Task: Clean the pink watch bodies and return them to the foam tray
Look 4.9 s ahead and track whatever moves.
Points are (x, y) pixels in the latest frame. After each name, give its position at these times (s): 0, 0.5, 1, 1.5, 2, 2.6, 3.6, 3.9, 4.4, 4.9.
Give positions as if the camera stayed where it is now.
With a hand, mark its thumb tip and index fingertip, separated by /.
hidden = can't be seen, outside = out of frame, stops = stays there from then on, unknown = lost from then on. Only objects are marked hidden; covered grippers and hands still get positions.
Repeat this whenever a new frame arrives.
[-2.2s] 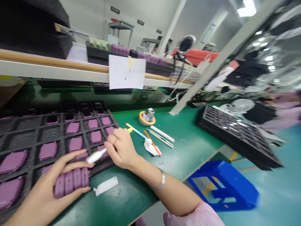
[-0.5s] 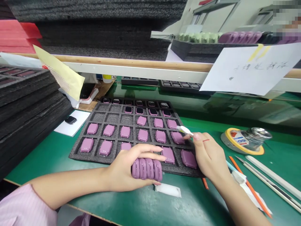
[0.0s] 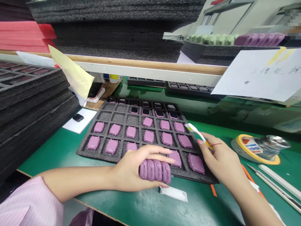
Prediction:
stack of pink watch bodies: (155, 171) (155, 172) (157, 173) (162, 161) (157, 166) (153, 171) (150, 160) (150, 158) (146, 156) (143, 159)
white and yellow toothbrush: (207, 143) (217, 149) stops
black watch body: hidden hidden hidden hidden hidden hidden (170, 175) (167, 172) (170, 168) (298, 34)
left hand: (169, 193)/(170, 153) (166, 190)/(172, 154) (167, 190)/(165, 135) (164, 178)/(158, 132) (162, 179)/(170, 152) (162, 183)/(171, 160) (172, 177)/(156, 154) (174, 169)/(156, 150) (168, 167)/(153, 145) (160, 169)/(154, 146)
right hand: (198, 140)/(194, 133) (204, 141)/(205, 135) (145, 177)/(149, 158) (169, 163)/(167, 146) (165, 172)/(166, 157) (161, 177)/(165, 158) (165, 171)/(162, 162) (163, 170)/(162, 167) (166, 175)/(163, 163) (294, 135)/(276, 132)

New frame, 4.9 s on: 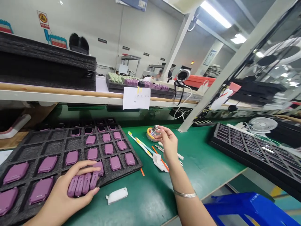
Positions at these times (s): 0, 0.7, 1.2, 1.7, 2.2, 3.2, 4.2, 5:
stack of pink watch bodies: (83, 184) (87, 184) (90, 186) (90, 187) (92, 185) (91, 183) (88, 183) (87, 183)
small folded white wipe: (117, 195) (117, 195) (117, 196) (115, 165) (108, 176) (120, 158) (111, 200) (111, 200)
left hand: (100, 184)/(94, 164) (98, 185)/(98, 173) (99, 190)/(99, 173) (101, 194)/(99, 175) (102, 192)/(100, 174) (104, 189)/(100, 171) (101, 189)/(98, 172) (100, 186)/(97, 170)
right hand: (156, 126)/(154, 126) (155, 149)/(158, 155) (123, 193)/(116, 189) (111, 165)/(109, 163) (103, 177)/(98, 178) (117, 156)/(117, 157) (131, 143)/(129, 142) (153, 153)/(154, 156)

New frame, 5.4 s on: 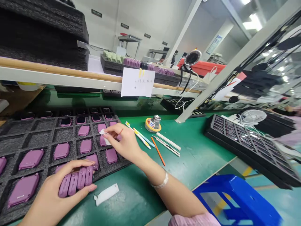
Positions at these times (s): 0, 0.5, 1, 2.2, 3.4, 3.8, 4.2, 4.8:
stack of pink watch bodies: (76, 181) (82, 183) (83, 182) (78, 180) (80, 186) (80, 190) (78, 187) (78, 181)
crumpled white cleaning cloth: (105, 136) (115, 139) (94, 176) (93, 183) (126, 136) (135, 136) (138, 137) (138, 137)
orange pointed stick: (140, 167) (140, 167) (140, 167) (140, 167) (140, 167) (140, 167) (140, 167) (142, 155)
left hand: (94, 182)/(89, 164) (96, 188)/(92, 169) (98, 187)/(92, 168) (95, 185)/(91, 166) (100, 198)/(91, 172) (98, 204)/(90, 172) (96, 198)/(87, 171) (94, 186)/(88, 169)
right hand: (105, 136)/(103, 135) (112, 135)/(113, 135) (95, 172)/(88, 175) (95, 176)/(88, 180) (123, 133)/(122, 133) (121, 134)/(122, 130) (125, 134)/(123, 133) (134, 143)/(139, 145)

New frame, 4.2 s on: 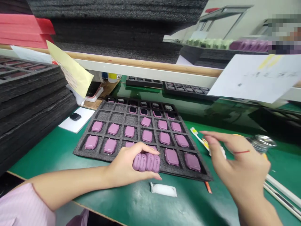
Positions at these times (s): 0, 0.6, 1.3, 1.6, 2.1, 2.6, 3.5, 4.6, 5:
white and yellow toothbrush: (206, 144) (206, 144) (206, 144) (206, 144) (206, 144) (206, 144) (206, 144) (229, 137) (194, 153)
crumpled white cleaning cloth: (222, 151) (222, 151) (222, 151) (222, 151) (222, 151) (222, 151) (222, 151) (214, 145) (196, 173)
orange pointed stick: (208, 186) (217, 174) (219, 156) (221, 139) (178, 156) (183, 162) (184, 158) hidden hidden
left hand: (162, 182)/(155, 155) (157, 170)/(152, 153) (158, 173)/(152, 154) (161, 182)/(153, 155) (162, 180)/(150, 157) (162, 179)/(150, 156) (161, 176)/(148, 156) (161, 184)/(155, 156) (162, 179)/(151, 155)
right hand: (206, 138)/(200, 135) (202, 153)/(210, 159) unknown

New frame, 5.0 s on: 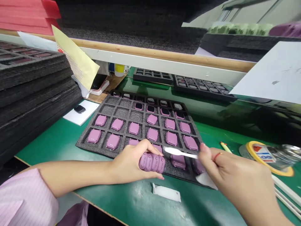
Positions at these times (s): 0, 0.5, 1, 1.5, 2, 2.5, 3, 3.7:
stack of pink watch bodies: (152, 163) (151, 161) (153, 166) (153, 166) (152, 172) (156, 176) (168, 183) (164, 176)
white and yellow toothbrush: (207, 159) (202, 159) (199, 164) (205, 165) (239, 165) (259, 192) stops
crumpled white cleaning cloth: (207, 180) (203, 183) (205, 197) (198, 186) (242, 186) stops
left hand: (166, 182)/(155, 155) (167, 183)/(156, 155) (167, 189)/(162, 151) (169, 190)/(162, 147) (164, 195)/(165, 159) (172, 200)/(169, 161) (167, 198)/(181, 159) outside/(176, 185)
right hand: (192, 152)/(207, 178) (192, 147)/(203, 168) (184, 155)/(190, 173) (196, 153)/(199, 171) (232, 139)/(244, 158) (175, 178)/(155, 141) (148, 183)/(177, 136) (149, 184)/(170, 142)

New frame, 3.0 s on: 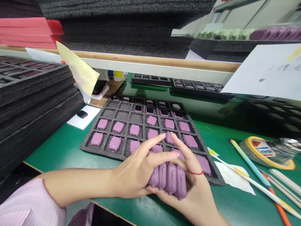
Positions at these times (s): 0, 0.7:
stack of pink watch bodies: (168, 178) (164, 172)
left hand: (168, 193)/(177, 154) (180, 216)/(175, 180)
right hand: (150, 180)/(173, 134) (151, 181)/(168, 140)

